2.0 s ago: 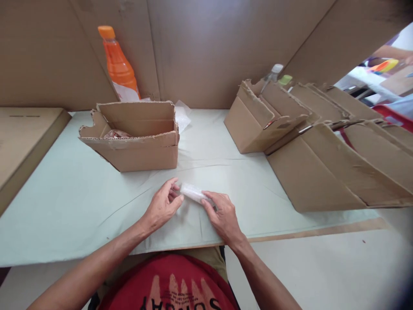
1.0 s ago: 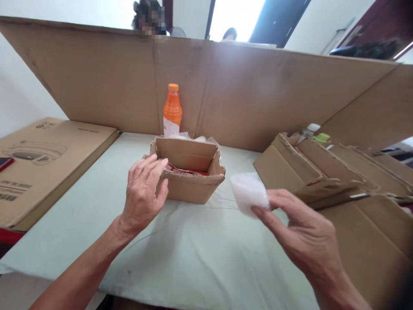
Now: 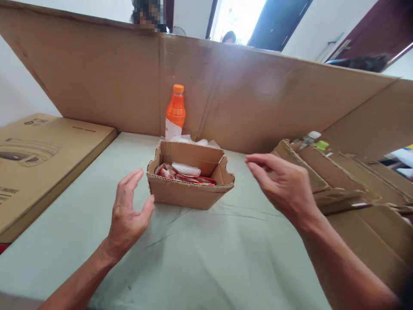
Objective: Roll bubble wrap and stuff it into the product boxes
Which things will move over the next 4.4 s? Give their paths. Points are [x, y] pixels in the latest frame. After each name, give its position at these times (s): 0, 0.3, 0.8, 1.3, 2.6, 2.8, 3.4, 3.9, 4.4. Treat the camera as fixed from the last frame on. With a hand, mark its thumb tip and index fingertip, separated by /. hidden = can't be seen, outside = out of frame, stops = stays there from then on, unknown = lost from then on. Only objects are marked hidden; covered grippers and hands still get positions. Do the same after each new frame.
cardboard box with red snack packets: [190, 178] [187, 177] [220, 204] [178, 191] [75, 115] [77, 114] [76, 120] stops
left hand: [152, 195]/[145, 171] [156, 193]/[149, 174] [176, 238]/[178, 212] [155, 235]/[128, 192] [79, 136]/[43, 118] [82, 134]/[46, 116] [154, 184]/[153, 173] [226, 309]/[232, 269] outside
right hand: [246, 166]/[241, 163] [216, 205]/[215, 188] [242, 224]/[243, 211] [197, 202]/[205, 184] [153, 207]/[149, 191] [153, 207]/[149, 192] [127, 250]/[125, 228] [225, 210]/[223, 198] [254, 260]/[260, 242]

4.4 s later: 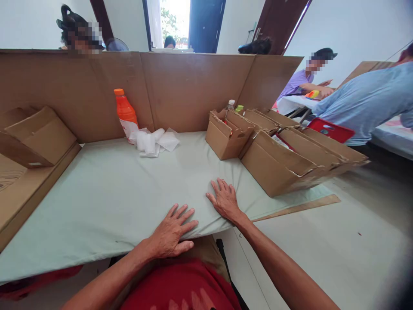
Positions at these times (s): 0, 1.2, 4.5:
cardboard box with white and blue snack bags: [279, 165] [279, 165] [206, 182]
left hand: [192, 246]/[198, 223] [182, 255]/[201, 230] [156, 210]/[154, 187]
right hand: [208, 192]/[211, 182] [247, 193]/[250, 185] [239, 178]/[234, 167]

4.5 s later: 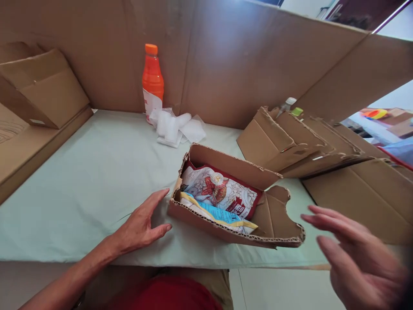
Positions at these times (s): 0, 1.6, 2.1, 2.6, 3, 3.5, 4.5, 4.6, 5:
cardboard box with white and blue snack bags: [231, 198] [174, 154] [167, 150] [163, 137] [168, 133] stops
bubble wrap sheet: [192, 130] [187, 114] [227, 141] [227, 141] [227, 141] [225, 152] [232, 194] [232, 195] [233, 211]
left hand: [167, 223]/[169, 191] [147, 176]/[145, 170] [148, 173]/[142, 167] [145, 169]/[136, 157] [140, 166]/[133, 149] [140, 165]/[129, 150] [195, 203]/[203, 189] [196, 203]/[202, 190] [195, 224]/[204, 210]
right hand: [319, 236]/[308, 211] [192, 112]/[188, 112] [227, 177]/[223, 183] [194, 171]/[194, 155] [220, 162]/[215, 155] [229, 174]/[226, 175] [219, 233]/[213, 223] [216, 229]/[209, 222] [226, 234]/[220, 226]

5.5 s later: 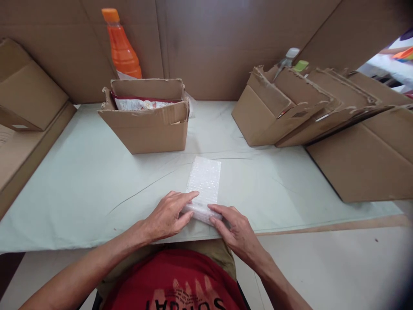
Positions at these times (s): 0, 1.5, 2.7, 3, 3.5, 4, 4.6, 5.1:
cardboard box with white and blue snack bags: [148, 116] [148, 116] [156, 115] [155, 113] [154, 113] [171, 136] [130, 136] outside
bubble wrap sheet: [203, 191] [190, 208] [151, 82] [148, 117] [148, 115] [148, 115] [148, 115] hidden
left hand: [190, 209]/[199, 194] [185, 208]/[181, 187] [126, 134]/[138, 130] [127, 133]/[136, 129] [121, 139]/[107, 120] [140, 187]/[133, 163] [124, 179]/[80, 151] outside
right hand: [214, 215]/[209, 206] [209, 208]/[212, 188] [172, 88]/[172, 86] [158, 117]/[159, 119] [196, 114]/[197, 107] [199, 142]/[199, 133] [163, 149]/[167, 137] [119, 161]/[111, 144]

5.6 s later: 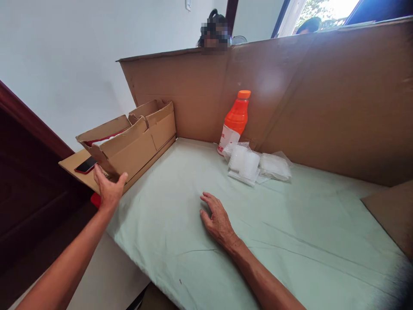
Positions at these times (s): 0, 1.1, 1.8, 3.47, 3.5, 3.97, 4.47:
cardboard box with white and blue snack bags: [119, 148] [149, 154] stops
cardboard box with two red chip bags: [392, 220] [392, 220] [392, 220] [272, 271] [273, 272] [241, 202] [238, 196]
bubble wrap strip: [276, 166] [276, 166] [276, 166] [276, 166] [276, 166] [276, 166] [286, 181]
left hand: [130, 179]/[100, 168] [245, 269]/[248, 243] [255, 282]/[252, 252] [241, 287]/[233, 261] [242, 288]/[234, 269] [227, 234]/[217, 217] [217, 216]/[208, 201]
right hand: [203, 211]/[199, 198] outside outside unknown

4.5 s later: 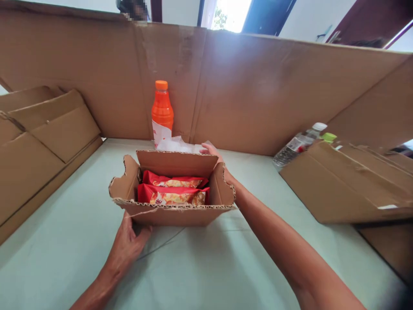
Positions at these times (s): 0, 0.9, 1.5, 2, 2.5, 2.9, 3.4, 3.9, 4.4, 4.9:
cardboard box with two red chip bags: [173, 189] [168, 196] [168, 189] stops
bubble wrap strip: [212, 168] [228, 197] [223, 207] [225, 189] [255, 262] [255, 262] outside [272, 293] outside outside
left hand: [149, 221]/[141, 206] [145, 222]/[134, 213] [142, 210]/[137, 195] [142, 214]/[137, 197] [140, 214]/[135, 194] [138, 216]/[131, 194] [168, 292]/[174, 259] [217, 274]/[222, 241] outside/[234, 292] outside/[236, 292]

